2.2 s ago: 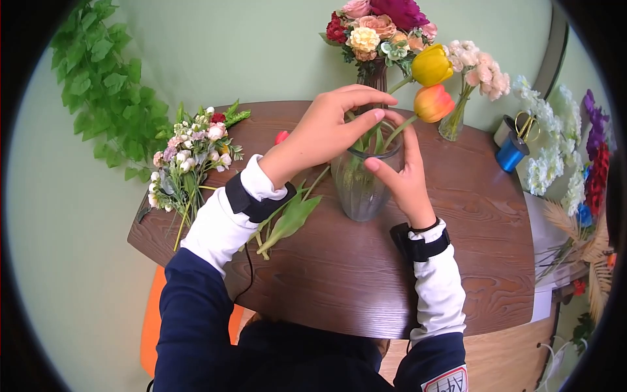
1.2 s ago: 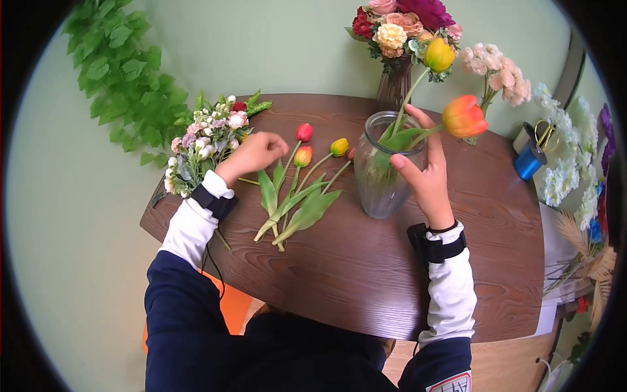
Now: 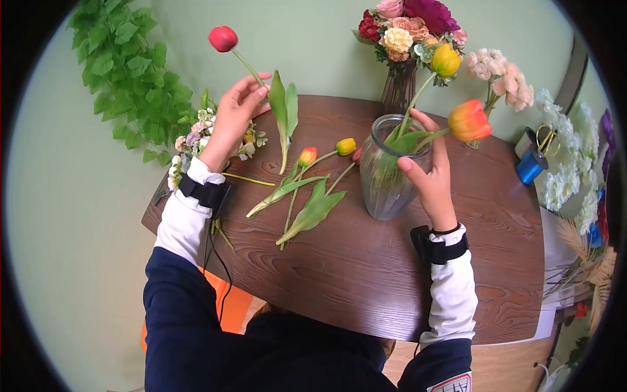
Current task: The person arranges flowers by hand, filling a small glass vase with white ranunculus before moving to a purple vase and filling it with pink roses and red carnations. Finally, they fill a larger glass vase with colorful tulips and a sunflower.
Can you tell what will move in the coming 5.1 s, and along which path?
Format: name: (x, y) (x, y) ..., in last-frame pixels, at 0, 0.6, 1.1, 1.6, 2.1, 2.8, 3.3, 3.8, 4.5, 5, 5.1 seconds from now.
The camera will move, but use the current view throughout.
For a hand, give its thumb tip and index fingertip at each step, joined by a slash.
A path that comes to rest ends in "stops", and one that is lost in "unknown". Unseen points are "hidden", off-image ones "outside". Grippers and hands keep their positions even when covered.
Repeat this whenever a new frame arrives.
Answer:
red tulip: (265, 90) (286, 48) (229, 85) (159, 147) (134, 172) (94, 211) (108, 167) (201, 118) outside (374, 82) (373, 88)
orange tulip with leaves: (416, 145) (416, 145) (416, 145) (416, 145) (416, 145) (416, 145) (416, 145) (416, 145) (425, 133) (420, 127) (418, 128)
small pale petal: hidden hidden hidden hidden (223, 159) (163, 183) stops
left hand: (265, 91)/(271, 79) (265, 43)/(266, 27) (239, 78)/(249, 61) (197, 129)/(206, 110) (172, 168)/(179, 151) (113, 220)/(113, 210) (125, 167)/(131, 153) (238, 120)/(243, 76) outside (381, 84)/(396, 79) (376, 75)/(396, 81)
right hand: (396, 161)/(414, 114) (397, 161)/(415, 114) (514, 153)/(501, 113) (260, 197)/(262, 177) (206, 159)/(207, 155) (156, 169)/(155, 165) (167, 174)/(181, 173) (274, 182)/(281, 171) (445, 131)/(450, 139) (436, 127)/(438, 129) (433, 127)/(435, 129)

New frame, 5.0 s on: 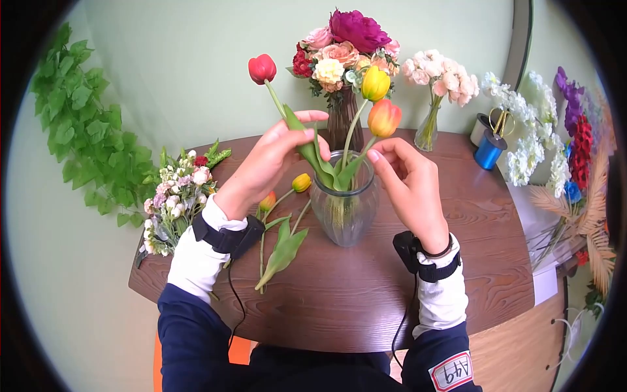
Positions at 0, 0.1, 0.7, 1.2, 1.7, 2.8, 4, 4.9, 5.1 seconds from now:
red tulip: (301, 135) (301, 141) (310, 147) (325, 153) (325, 156) (332, 123) stops
yellow tulip: (277, 203) (277, 203) (277, 203) (277, 203) (277, 203) (264, 222) (256, 90) (269, 90) (284, 96)
left hand: (311, 131)/(328, 118) (305, 123)/(328, 120) (309, 108)/(315, 97) (335, 132)/(336, 110) (335, 130)/(339, 120) (260, 240)/(254, 221) (291, 120)/(283, 99) (309, 126)/(297, 102) unknown
right hand: (372, 157)/(376, 157) (370, 158)/(374, 158) (369, 160)/(374, 158) (367, 161)/(372, 157) (367, 161)/(372, 156) (366, 161)/(368, 159) (392, 159)/(385, 157) (382, 173)/(376, 168) (376, 175)/(372, 173)

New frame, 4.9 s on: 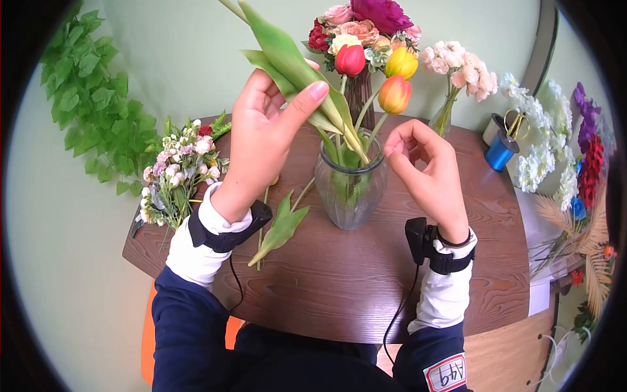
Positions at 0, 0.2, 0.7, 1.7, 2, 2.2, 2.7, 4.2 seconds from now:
orange tulip with leaves: (371, 137) (371, 137) (374, 130) (382, 105) (384, 99) (387, 91) (374, 134) (374, 134)
yellow tulip: (282, 54) (299, 63) (331, 83) (374, 145) (386, 134) (389, 129) (382, 138) (382, 138)
right hand: (395, 153)/(389, 148) (389, 154)/(384, 153) (384, 143)/(376, 154) (388, 144)/(377, 150) (396, 136)/(392, 135) (403, 130)/(401, 127) (383, 138)/(393, 131) (350, 178)/(371, 128)

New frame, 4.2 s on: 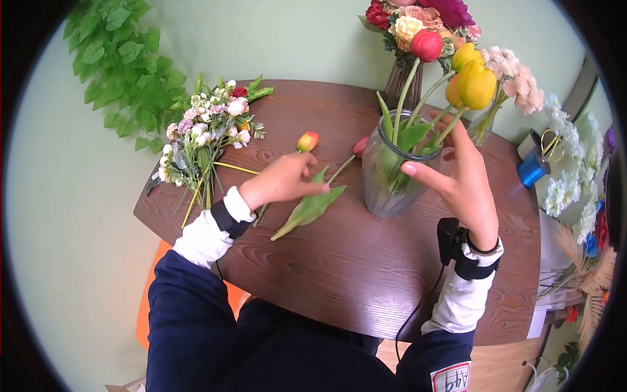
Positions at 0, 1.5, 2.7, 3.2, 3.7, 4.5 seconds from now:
dusky pink tulip: (319, 193) (387, 53) (433, 114) (432, 142) (431, 140) (456, 142)
left hand: (320, 184)/(310, 162) (405, 80)/(411, 65) (430, 135)/(424, 124) (430, 156)/(420, 145) (429, 151)/(423, 138) (282, 168)/(279, 160)

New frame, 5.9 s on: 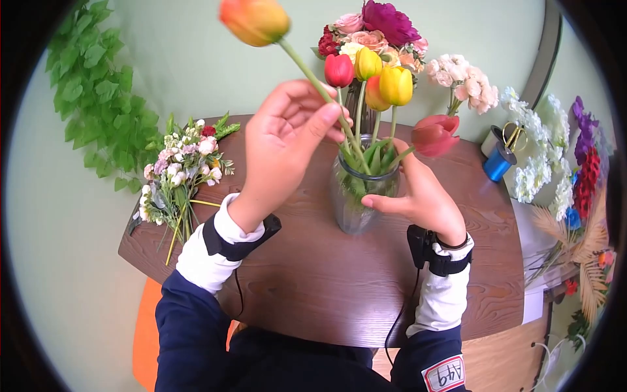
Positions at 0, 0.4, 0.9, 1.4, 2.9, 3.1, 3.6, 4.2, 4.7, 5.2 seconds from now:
leafless orange tulip: (313, 80) (372, 127) (370, 143) (378, 157) stops
left hand: (333, 113)/(331, 90) (366, 157)/(363, 144) (366, 154)/(363, 145) (374, 166)/(368, 152) (291, 177)/(278, 136) (202, 187)/(197, 179) (181, 215)/(177, 213) (177, 215)/(182, 207) (181, 221)/(181, 232) (176, 228)/(174, 224)
right hand: (369, 202)/(383, 141) (369, 202)/(383, 145) (369, 201)/(384, 143) (365, 200)/(381, 144) (371, 201)/(377, 155) (369, 202)/(373, 151) (372, 200)/(381, 151) (369, 200)/(378, 154) (366, 200)/(372, 154) (363, 198)/(373, 147)

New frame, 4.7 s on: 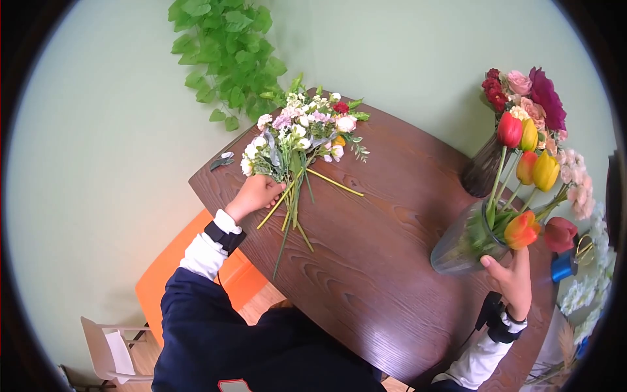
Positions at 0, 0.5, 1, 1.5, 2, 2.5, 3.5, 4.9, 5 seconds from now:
white ranunculus spray: (262, 165) (260, 163) (262, 151) (259, 153) (267, 141) (275, 130) (242, 133) (237, 129) (260, 126)
small white flower stem: hidden hidden hidden hidden hidden hidden (269, 169) (245, 180) (245, 180)
left hand: (284, 187)/(277, 196) (274, 191)/(272, 185) (267, 180)/(265, 168) (264, 182)/(262, 168) (261, 171)/(260, 154) (265, 156)/(265, 139) (226, 149)/(232, 136) (228, 154)/(228, 138) (248, 156)/(248, 138)
right hand: (483, 262)/(501, 222) (483, 260)/(507, 218) (483, 261)/(505, 218) (486, 261)/(504, 220) (490, 261)/(511, 228) (319, 233)/(327, 207) (310, 196)/(304, 190) (284, 158)/(289, 157) (278, 167)/(283, 161)

